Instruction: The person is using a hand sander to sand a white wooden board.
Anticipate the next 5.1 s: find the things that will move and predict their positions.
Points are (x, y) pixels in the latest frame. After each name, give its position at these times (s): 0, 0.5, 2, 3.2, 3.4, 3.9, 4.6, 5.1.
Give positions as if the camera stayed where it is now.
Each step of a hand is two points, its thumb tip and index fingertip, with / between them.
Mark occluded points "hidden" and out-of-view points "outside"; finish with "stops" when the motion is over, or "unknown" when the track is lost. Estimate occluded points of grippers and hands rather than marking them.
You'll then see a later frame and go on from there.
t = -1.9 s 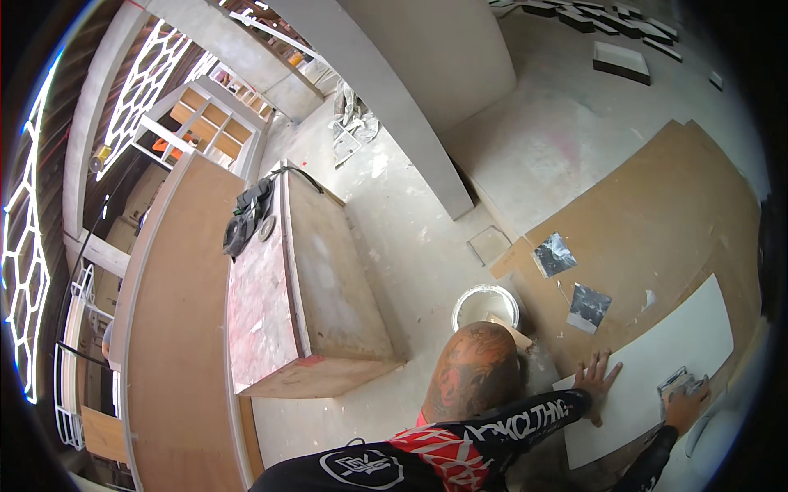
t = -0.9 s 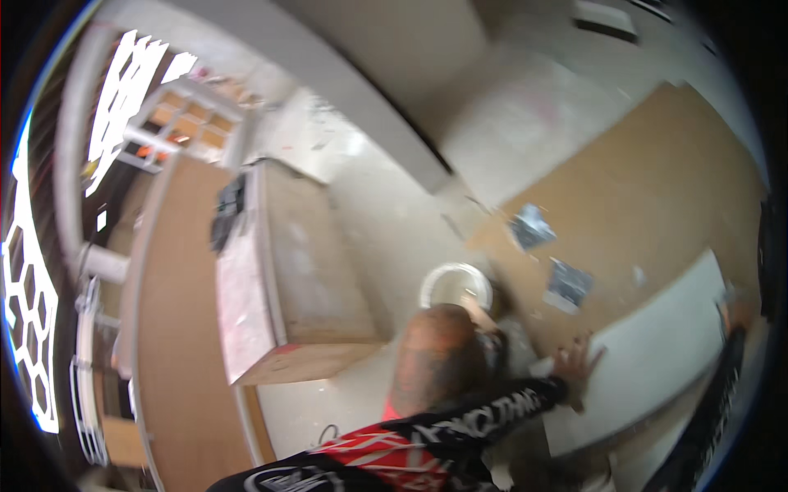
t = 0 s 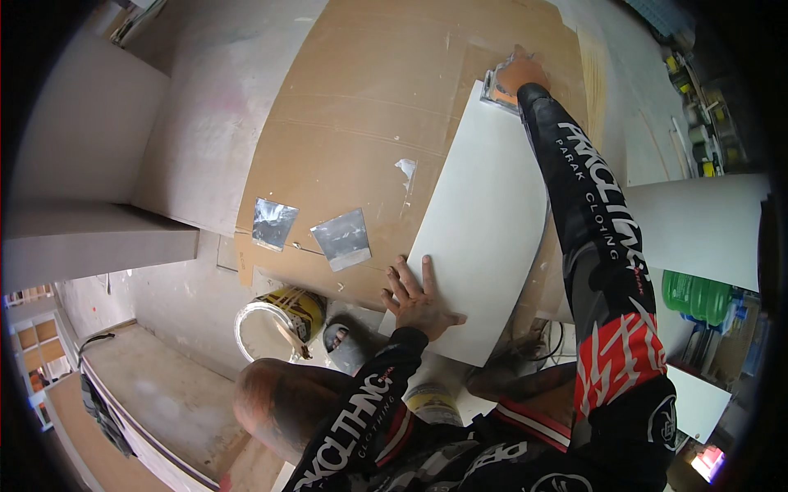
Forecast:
grey and orange electric hand sander: (501, 86) (491, 92) (519, 105) (525, 107) (541, 117) (532, 108) (545, 114) (541, 146)
right hand: (499, 69)/(511, 43) (491, 82)/(492, 49) (519, 93)/(527, 65) (524, 90)/(535, 66) (542, 100)/(556, 79) (532, 90)/(543, 70) (546, 100)/(556, 75) (545, 142)/(551, 108)

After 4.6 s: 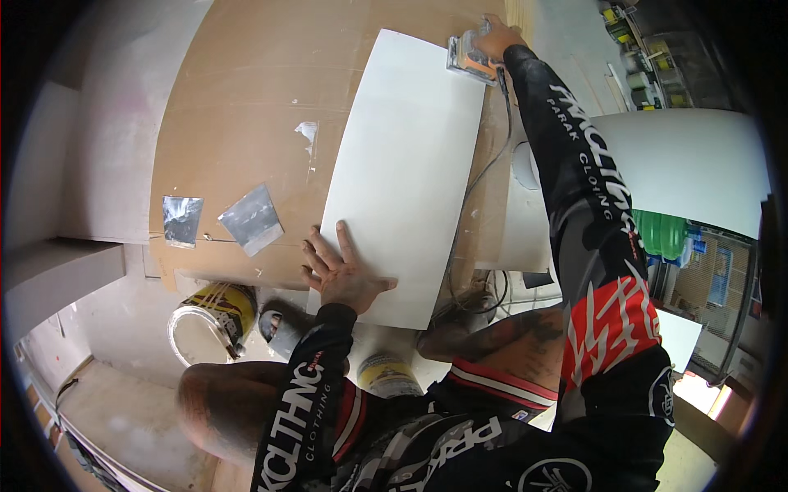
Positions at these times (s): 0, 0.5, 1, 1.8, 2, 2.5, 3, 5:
grey and orange electric hand sander: (472, 54) (468, 87) (438, 42) (359, 132) (357, 139) (375, 41) (403, 44) (385, 128)
right hand: (473, 40)/(484, 15) (472, 82)/(479, 47) (438, 29)/outside (373, 141)/(350, 101) (369, 150)/(347, 112) (372, 27)/(378, 1) (398, 25)/outside (390, 132)/(385, 90)

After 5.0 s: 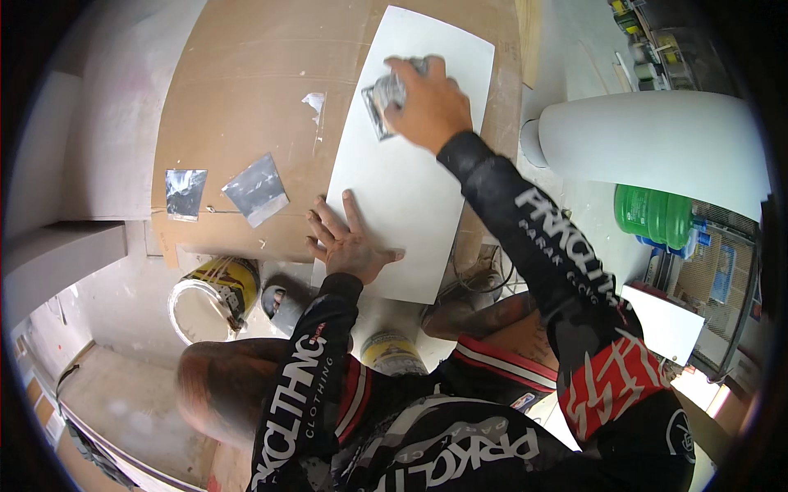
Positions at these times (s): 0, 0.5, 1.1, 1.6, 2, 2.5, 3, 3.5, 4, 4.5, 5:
grey and orange electric hand sander: (393, 98) (413, 74) (421, 13) (426, 19) (391, 71) (416, 127) (445, 40) (471, 30) (448, 40) (412, 154) (391, 110)
right hand: (398, 103)/(393, 61) (415, 76)/(418, 35) outside outside (395, 72)/(389, 34) (421, 138)/(416, 94) (447, 23)/(458, 3) (466, 4)/outside (453, 38)/(453, 8) (421, 167)/(408, 126) (396, 113)/(392, 72)

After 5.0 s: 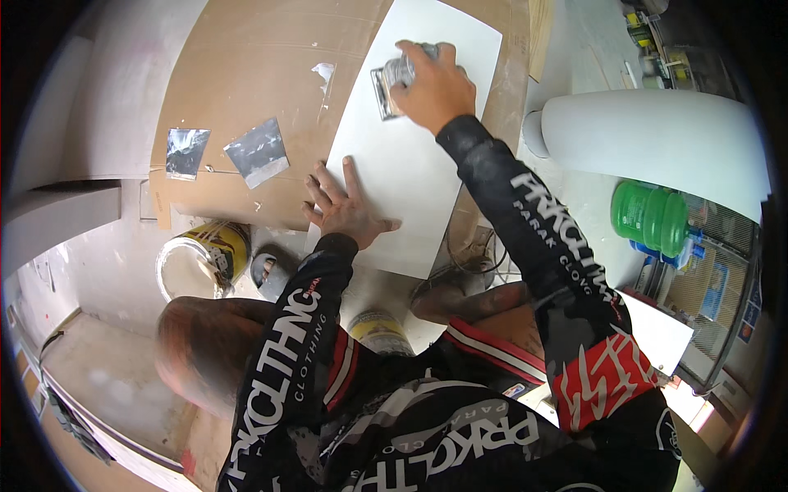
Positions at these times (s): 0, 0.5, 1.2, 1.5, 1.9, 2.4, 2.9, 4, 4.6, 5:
grey and orange electric hand sander: (399, 84) (399, 85) (382, 92) (403, 59) (387, 85) (374, 98) (380, 60) (386, 81) (367, 49) (377, 50)
right hand: (404, 87)/(404, 48) (400, 87)/(405, 47) (382, 90)/(389, 50) (400, 54)/(418, 18) (389, 84)/(392, 46) (378, 99)/(377, 58) (375, 53)/(386, 14) (384, 79)/(389, 41) (359, 39)/(376, 6) (379, 39)/(391, 7)

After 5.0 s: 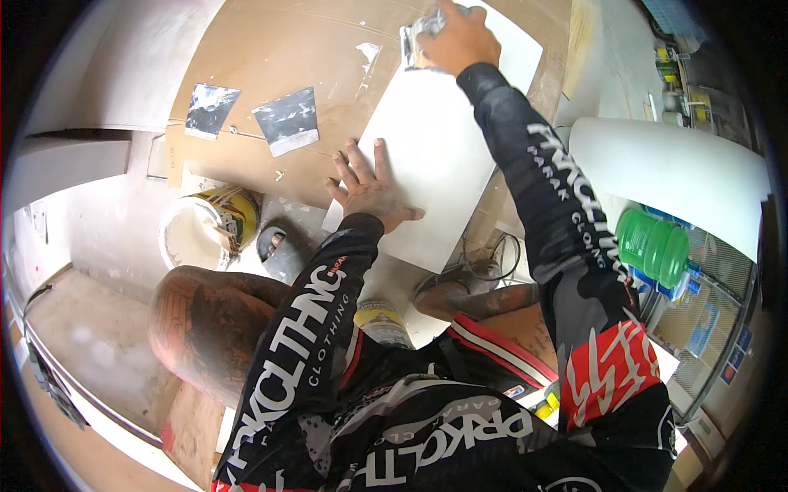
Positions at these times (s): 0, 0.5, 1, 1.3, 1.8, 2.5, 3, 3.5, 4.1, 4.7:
grey and orange electric hand sander: (425, 41) (444, 128) (509, 92) (528, 59) (525, 52) (490, 155) (522, 62) (520, 40) (478, 106) (458, 79)
right hand: (429, 30)/(446, 3) (448, 136)/(455, 95) (515, 88)/(532, 62) (535, 47)/(551, 35) (531, 33)/(544, 26) (493, 166)/(506, 130) (528, 50)/(544, 41) (526, 19)/(543, 10) (483, 109)/(496, 76) (463, 78)/(476, 46)

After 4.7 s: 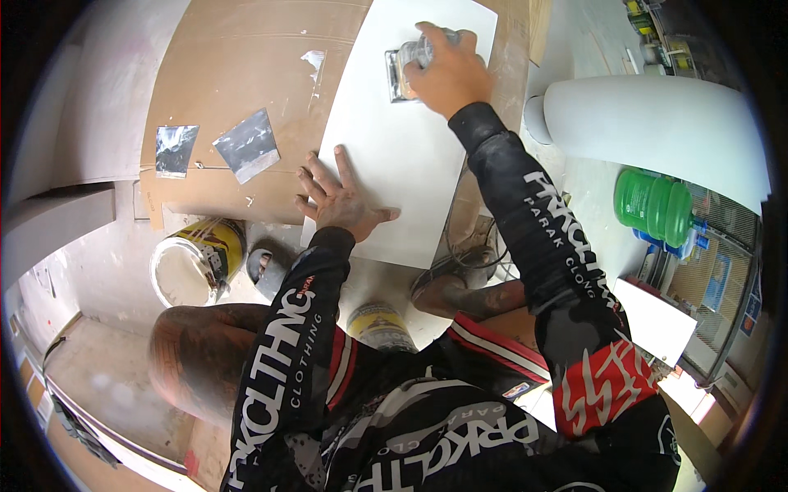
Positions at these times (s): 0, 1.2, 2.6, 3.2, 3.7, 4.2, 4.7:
grey and orange electric hand sander: (411, 68) (389, 70) (419, 122) (412, 123) (400, 126) (442, 75) (410, 124)
right hand: (416, 66)/(424, 29) (387, 66)/(390, 26) (453, 124)/(408, 105) (450, 125)/(402, 107) (434, 127)/(387, 111) (470, 80)/(435, 44) (444, 125)/(399, 105)

